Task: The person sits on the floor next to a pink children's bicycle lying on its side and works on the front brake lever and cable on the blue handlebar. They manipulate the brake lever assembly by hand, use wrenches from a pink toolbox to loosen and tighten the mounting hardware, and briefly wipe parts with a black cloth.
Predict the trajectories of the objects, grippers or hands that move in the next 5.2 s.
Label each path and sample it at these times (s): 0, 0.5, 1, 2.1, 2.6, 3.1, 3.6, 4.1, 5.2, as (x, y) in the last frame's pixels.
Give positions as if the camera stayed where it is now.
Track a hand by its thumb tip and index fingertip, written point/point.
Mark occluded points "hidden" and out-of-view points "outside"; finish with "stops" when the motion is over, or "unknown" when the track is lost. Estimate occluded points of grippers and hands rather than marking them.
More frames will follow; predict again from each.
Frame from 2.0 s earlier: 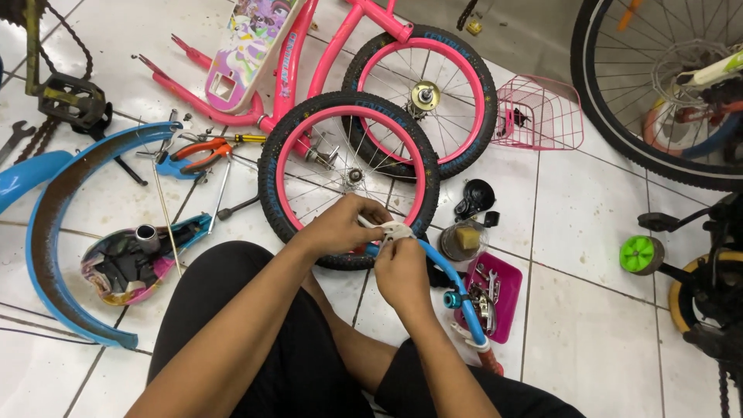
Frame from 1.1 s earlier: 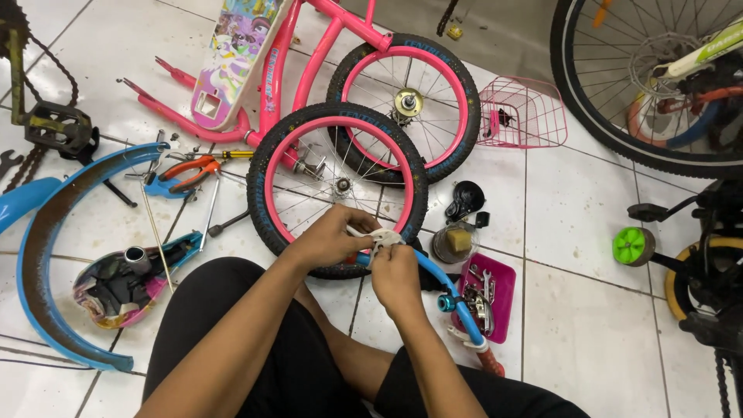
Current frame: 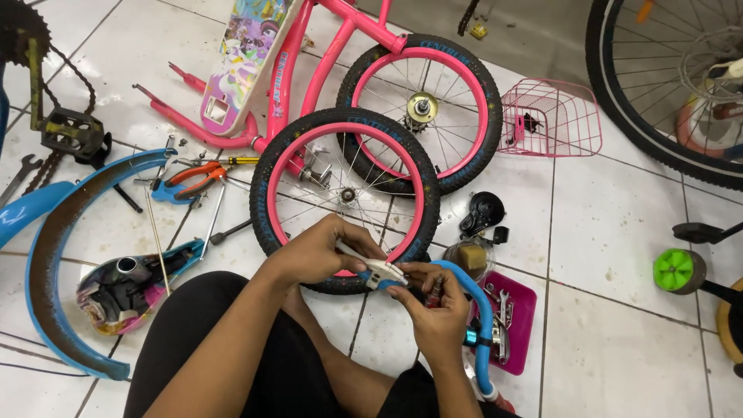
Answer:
blue handlebar with white brake levers and red grips: (469, 282) (467, 284) (463, 304) (474, 328) (471, 328) (468, 326) (469, 329) (464, 322) (463, 325)
small metal tool with red handle: (434, 296) (431, 290) (434, 272) (440, 267) (433, 269) stops
left hand: (352, 272)/(380, 259) (356, 274)/(383, 251) (358, 248)/(370, 245) (351, 282)/(363, 247) (360, 246)/(354, 233) (350, 305)/(382, 221) (362, 295)/(360, 259) (357, 252)/(351, 258) (346, 261)/(353, 256)
right hand: (391, 290)/(424, 292) (393, 277)/(407, 275) (402, 265)/(421, 277) (421, 261)/(418, 258) (412, 265)/(406, 262) stops

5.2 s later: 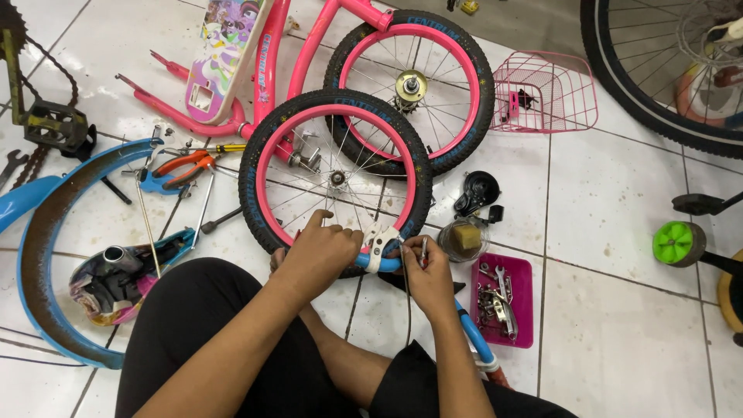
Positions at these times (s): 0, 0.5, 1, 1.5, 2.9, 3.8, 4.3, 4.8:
blue handlebar with white brake levers and red grips: (457, 307) (456, 305) (458, 306) (456, 305) (443, 290) (445, 297) (439, 286) (440, 285)
small metal tool with red handle: (424, 252) (419, 251) (421, 252) (419, 252) (403, 244) hidden hidden hidden
left hand: (338, 247)/(346, 242) (383, 262)/(344, 247) (358, 245)/(357, 238) (361, 233)/(356, 218) (390, 239)/(365, 243) (409, 231)/(371, 246) (406, 232)/(370, 243) (321, 272)/(342, 232)
right hand: (401, 250)/(397, 249) (402, 251)/(397, 250) (402, 252)/(396, 250) (399, 251)/(395, 250) (388, 233)/(377, 243) (393, 241)/(376, 253) (391, 237)/(377, 255) (399, 233)/(382, 254)

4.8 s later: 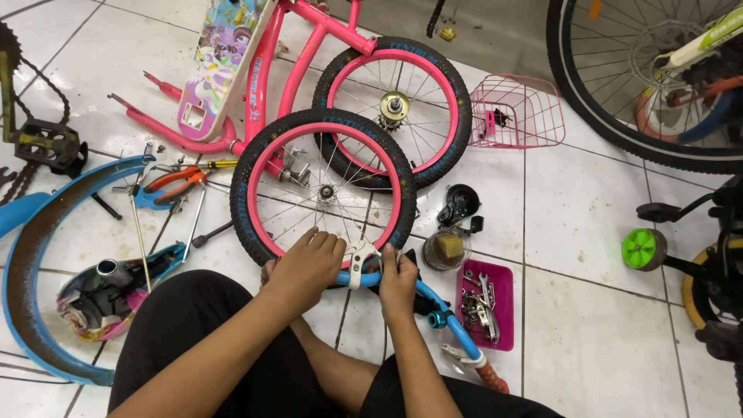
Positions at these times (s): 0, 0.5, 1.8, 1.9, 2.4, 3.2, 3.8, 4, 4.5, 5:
blue handlebar with white brake levers and red grips: (430, 294) (429, 294) (439, 296) (438, 295) (439, 291) (440, 286) (436, 285) (441, 287) (439, 278) (445, 274)
left hand: (314, 284)/(334, 244) (314, 277)/(329, 256) (338, 283)/(344, 258) (358, 298)/(342, 260) (348, 260)/(353, 260) (367, 235)/(360, 250) (391, 232)/(363, 264) (391, 234)/(362, 265) (396, 232)/(366, 266) (394, 239)/(370, 267)
right hand: (389, 244)/(373, 265) (389, 245)/(377, 259) (404, 246)/(392, 264) (402, 247)/(391, 264) (400, 245)/(387, 265) (399, 245)/(385, 270) (391, 247)/(377, 267) (398, 250)/(388, 251) (386, 247)/(387, 268) (401, 244)/(398, 260)

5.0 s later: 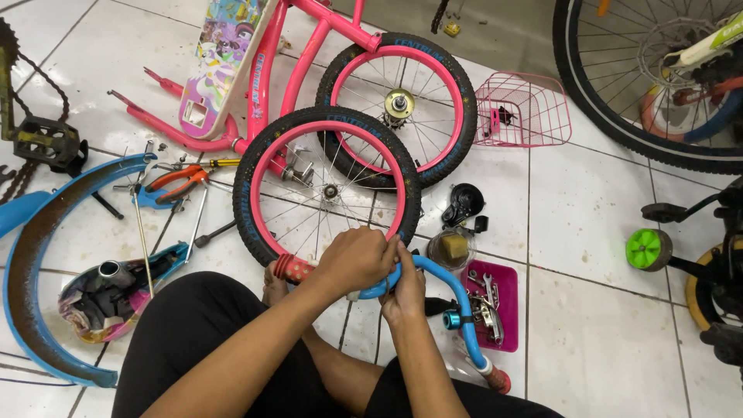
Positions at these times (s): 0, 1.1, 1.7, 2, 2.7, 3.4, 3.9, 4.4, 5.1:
blue handlebar with white brake levers and red grips: (446, 275) (445, 279) (412, 261) (448, 293) (447, 293) (452, 288) (453, 283) (461, 288) (453, 279)
left hand: (396, 240)/(371, 268) (342, 278)/(352, 256) (341, 279)/(350, 246) (344, 283)/(342, 261) (331, 270)/(356, 249) (346, 239)/(349, 195) (376, 232)/(362, 213) (358, 282)/(372, 247) (375, 248)/(336, 180)
right hand: (401, 244)/(398, 260) (408, 240)/(405, 258) (416, 243)/(417, 254) (370, 269)/(379, 249) (379, 264)/(374, 254) (385, 256)/(380, 249) (387, 252)/(382, 245) (402, 249)/(393, 247) (388, 291)/(383, 279)

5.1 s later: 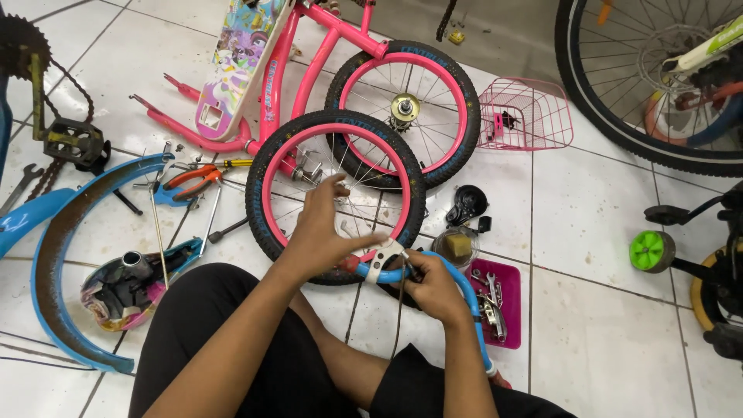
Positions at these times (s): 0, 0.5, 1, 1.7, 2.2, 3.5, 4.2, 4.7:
blue handlebar with white brake levers and red grips: (457, 275) (464, 279) (473, 283) (477, 290) (456, 262) (403, 286) (474, 278) (482, 271)
left hand: (381, 242)/(344, 178) (330, 181)/(369, 227) (338, 218)/(373, 241) (347, 225)/(374, 247) (364, 225)/(374, 246) (354, 274)/(351, 271) (358, 264)/(355, 267) (364, 260)/(364, 262)
right hand: (394, 286)/(389, 275) (393, 285)/(400, 273) (403, 284)/(409, 273) (417, 286)/(415, 261) (411, 265)/(422, 253) (392, 274)/(398, 263) (388, 261)/(403, 272) (401, 270)/(399, 260)

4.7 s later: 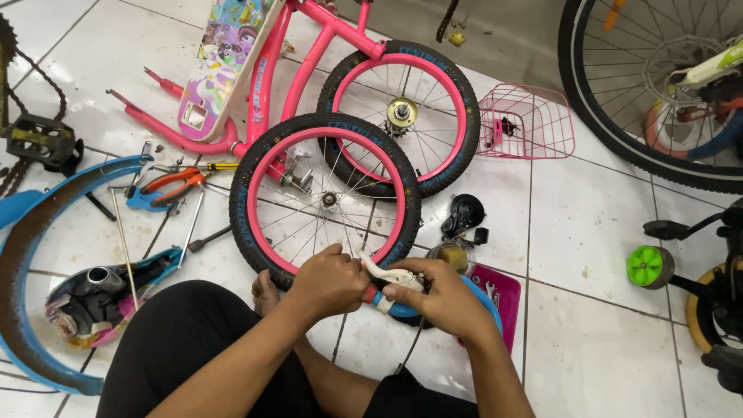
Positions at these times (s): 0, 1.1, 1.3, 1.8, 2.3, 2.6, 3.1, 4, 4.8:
blue handlebar with white brake levers and red grips: (477, 293) (450, 298) (452, 296) (440, 280) (426, 274) (431, 274) (423, 278) (436, 285) (436, 285)
pink plastic toolbox with wrenches: (498, 302) (498, 302) (498, 302) (498, 302) (498, 302) (491, 307) (508, 295) (527, 287) (527, 287)
clear plastic cup with yellow sponge: (450, 258) (450, 258) (450, 258) (450, 258) (450, 258) (450, 258) (450, 258) (457, 255) (468, 258)
black cloth: (411, 320) (411, 320) (411, 320) (411, 320) (411, 320) (411, 320) (411, 320) (400, 305) (399, 299)
left hand: (353, 276)/(353, 278) (307, 295)/(319, 281) (304, 285)/(319, 272) (353, 266)/(346, 261) (442, 320)/(471, 301) (440, 317)/(469, 305) (446, 314)/(467, 317) (413, 263)/(411, 265) (415, 259)/(420, 253)
right hand: (393, 293)/(390, 280) (373, 266)/(376, 273) (381, 268)/(388, 260) (475, 297)/(477, 289) (480, 304)/(477, 303) (512, 312)/(535, 310) (526, 303)/(535, 307) (479, 264)/(469, 264) (494, 267)/(482, 266)

